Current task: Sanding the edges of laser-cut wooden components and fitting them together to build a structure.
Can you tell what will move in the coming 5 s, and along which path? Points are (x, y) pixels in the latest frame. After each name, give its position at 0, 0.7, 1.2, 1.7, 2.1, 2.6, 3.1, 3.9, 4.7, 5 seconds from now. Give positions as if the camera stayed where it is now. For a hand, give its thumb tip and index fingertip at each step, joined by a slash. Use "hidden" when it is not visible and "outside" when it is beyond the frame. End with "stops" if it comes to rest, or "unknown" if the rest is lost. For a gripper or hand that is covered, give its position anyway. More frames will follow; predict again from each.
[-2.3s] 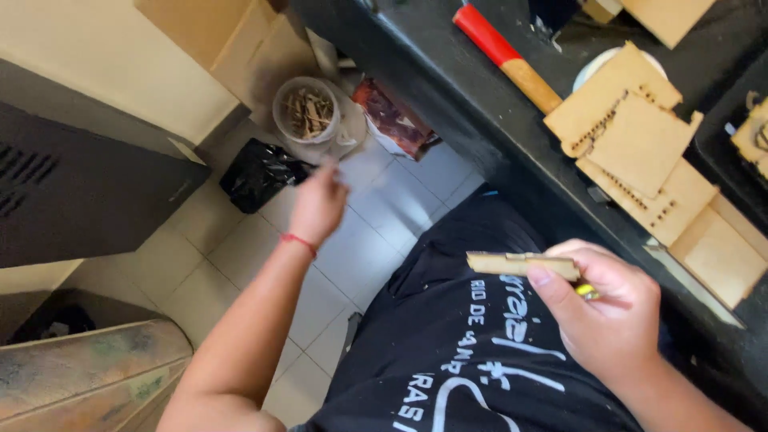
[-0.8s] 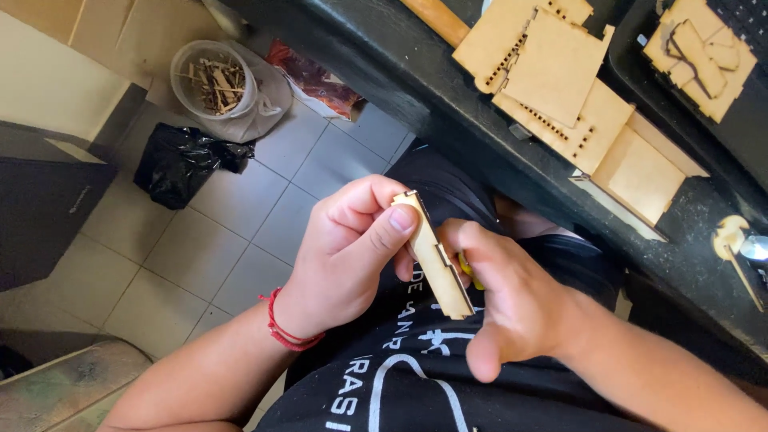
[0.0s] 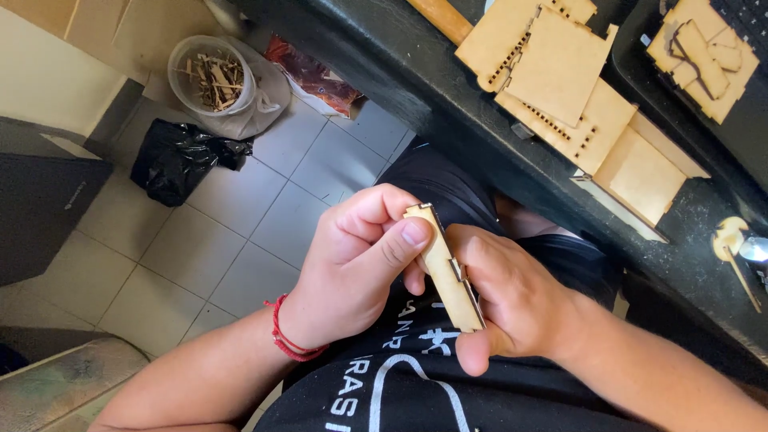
narrow laser-cut wooden strip: (444, 268) (443, 264) (437, 262) (432, 258) (428, 253) (430, 253) (431, 258) (421, 247) (426, 262) (427, 279)
yellow utility knife: (469, 282) (471, 283) (472, 287) (470, 289) (473, 290) (476, 285) (467, 282) (476, 290) (482, 254) (453, 259)
left hand: (424, 224)/(420, 237) (420, 221)/(419, 233) (413, 219)/(415, 230) (408, 216)/(413, 227) (403, 213)/(407, 225) (396, 210)/(400, 223) (403, 216)/(407, 227) (387, 206)/(389, 225) (401, 212)/(408, 228) (412, 220)/(427, 242)
right hand: (478, 362)/(420, 270) (474, 362)/(447, 280) (469, 363)/(481, 295) (461, 359)/(478, 295) (455, 352)/(480, 297) (459, 349)/(477, 284) (466, 355)/(470, 285) (470, 346)/(479, 291) (486, 263)/(441, 233) (457, 254)/(445, 245)

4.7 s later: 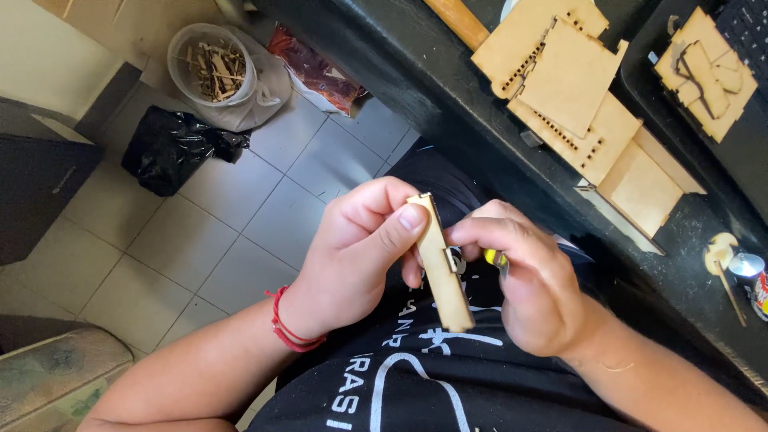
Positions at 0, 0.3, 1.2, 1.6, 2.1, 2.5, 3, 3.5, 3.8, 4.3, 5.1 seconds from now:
narrow laser-cut wooden strip: (439, 263) (439, 280) (447, 289) (448, 286) (447, 288) (448, 290) (453, 293) (455, 297) (455, 291) (461, 292) (458, 299)
yellow utility knife: (494, 258) (465, 261) (473, 272) (474, 272) (473, 276) (474, 277) (480, 279) (484, 283) (480, 280) (485, 280) (492, 278)
left hand: (417, 212)/(421, 229) (428, 221)/(440, 243) (444, 229)/(445, 255) (446, 226)/(439, 254) (447, 228)/(434, 257) (450, 230)/(436, 260) (455, 232)/(444, 265) (458, 234)/(447, 267) (457, 232)/(449, 261) (458, 242)/(455, 255) (451, 273)/(455, 267)
right hand: (500, 267)/(453, 235) (470, 257)/(457, 247) (468, 268)/(458, 266) (470, 267)/(461, 264) (469, 266)/(461, 264) (472, 265)/(461, 264) (474, 268)/(466, 264) (472, 264)/(464, 262) (473, 262)/(465, 262) (491, 291)/(471, 279) (469, 306)/(464, 293)

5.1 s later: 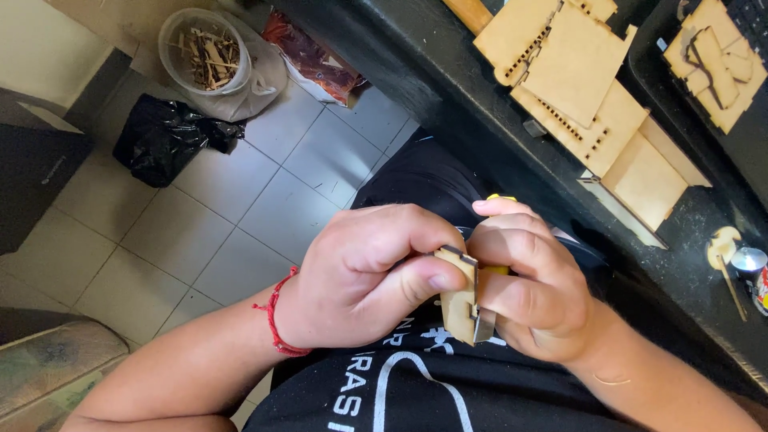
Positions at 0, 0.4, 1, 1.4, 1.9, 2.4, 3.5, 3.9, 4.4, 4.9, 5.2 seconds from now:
narrow laser-cut wooden strip: (458, 296) (460, 302) (463, 314) (465, 307) (463, 305) (453, 273) (474, 257) (477, 250) (458, 254) (448, 259) (462, 277)
yellow utility knife: (493, 274) (489, 278) (489, 284) (490, 277) (504, 278) (512, 290) (560, 291) (552, 278) (542, 274) (540, 277) (534, 286)
left hand: (452, 268)/(455, 263) (452, 277)/(458, 270) (454, 296)/(463, 287) (457, 305)/(467, 288) (457, 265)/(461, 264) (433, 245)/(430, 248) (425, 252)/(437, 232) (463, 254)/(471, 243) (449, 260)/(446, 267) (455, 266)/(442, 257) (459, 283)/(444, 265)
right hand: (469, 302)/(465, 288) (472, 318)/(462, 298) (473, 324)/(460, 304) (462, 306)/(460, 289) (468, 301)/(472, 281) (456, 323)/(475, 268) (493, 275)/(497, 252) (487, 253)/(482, 246) (475, 268)/(466, 262) (476, 271)/(466, 267) (470, 276)/(465, 268)

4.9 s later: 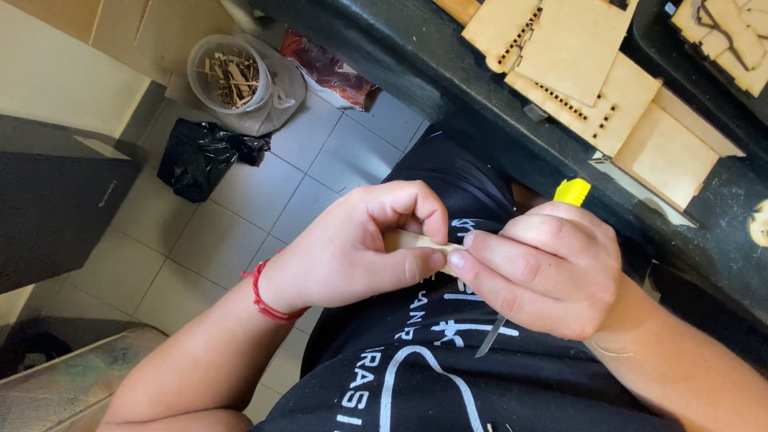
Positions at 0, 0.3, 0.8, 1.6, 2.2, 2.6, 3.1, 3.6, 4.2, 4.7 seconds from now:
narrow laser-cut wooden strip: (439, 252) (453, 268) (443, 272) (451, 285) (455, 305) (452, 296) (449, 271) (458, 288) (458, 261) (472, 278)
yellow utility knife: (530, 264) (527, 273) (519, 273) (493, 266) (475, 261) (490, 263) (511, 265) (517, 256) (525, 245) (508, 268)
left hand: (448, 258)/(434, 250) (447, 274)/(433, 258) (434, 279)/(432, 275) (425, 257)/(439, 263) (427, 273)/(444, 273) (440, 293)/(443, 281) (439, 223)/(440, 265) (457, 238)/(457, 283) (448, 256)/(458, 254) (458, 274)/(462, 276)
right hand: (467, 262)/(457, 259) (463, 267)/(458, 260) (459, 274)/(454, 265) (493, 265)/(472, 264) (470, 286)/(463, 274) (516, 272)/(502, 255) (527, 272)/(485, 264) (500, 235)/(492, 235) (530, 260)/(490, 246) (492, 309)/(484, 251)

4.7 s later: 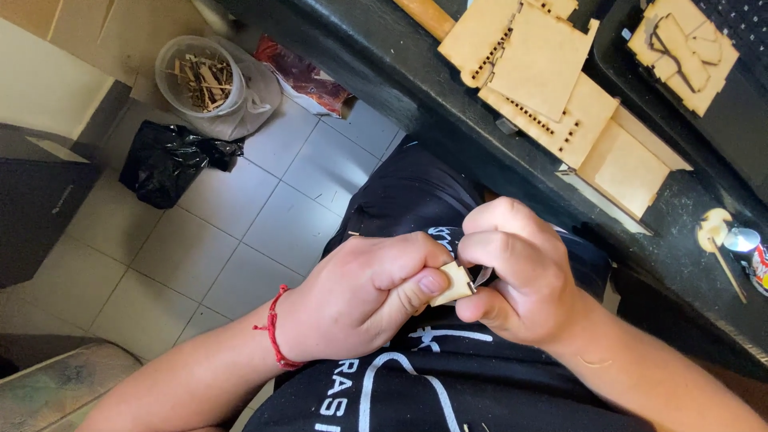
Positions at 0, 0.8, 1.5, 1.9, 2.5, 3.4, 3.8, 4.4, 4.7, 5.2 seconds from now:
narrow laser-cut wooden strip: (451, 283) (451, 290) (441, 284) (413, 289) (429, 271) (442, 268) (439, 269) (437, 274) (437, 265) (436, 267)
yellow utility knife: (485, 274) (478, 285) (487, 247) hidden hidden (520, 244) stops
left hand: (438, 280)/(441, 282) (441, 290)/(438, 283) (424, 279)/(439, 272) (422, 241)/(429, 278) (428, 253)/(434, 263) (424, 269)/(432, 255) (424, 263)/(431, 254) (418, 266)/(432, 260) stops
right hand: (471, 314)/(462, 257) (465, 314)/(465, 275) (490, 293)/(457, 259) (491, 253)/(478, 238) (508, 246)/(486, 234) (481, 272)/(450, 232) (478, 268)/(446, 230) (476, 266)/(440, 233) (487, 277)/(454, 233) (479, 282)/(452, 235)

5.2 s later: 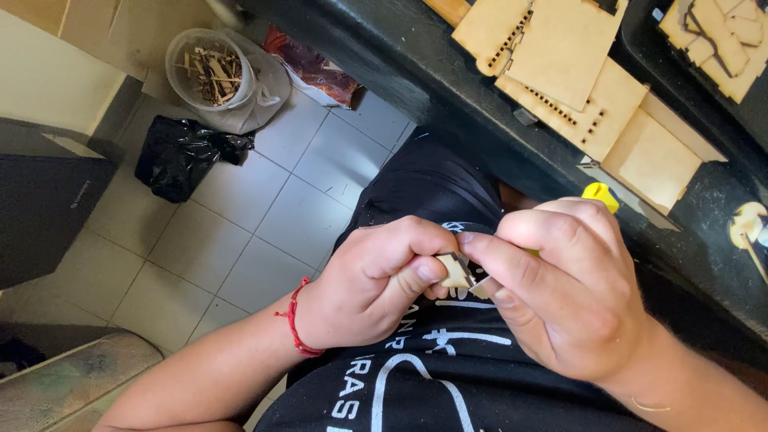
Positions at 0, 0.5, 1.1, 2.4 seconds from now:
narrow laser-cut wooden strip: (452, 271) (450, 275) (451, 268) (463, 289)
left hand: (433, 266)/(450, 263) (430, 273)/(448, 263) (428, 268)/(445, 262) (446, 285)/(465, 285)
right hand: (499, 288)/(469, 237) (501, 291)/(466, 236) (492, 268)/(464, 228) (477, 331)/(475, 265)

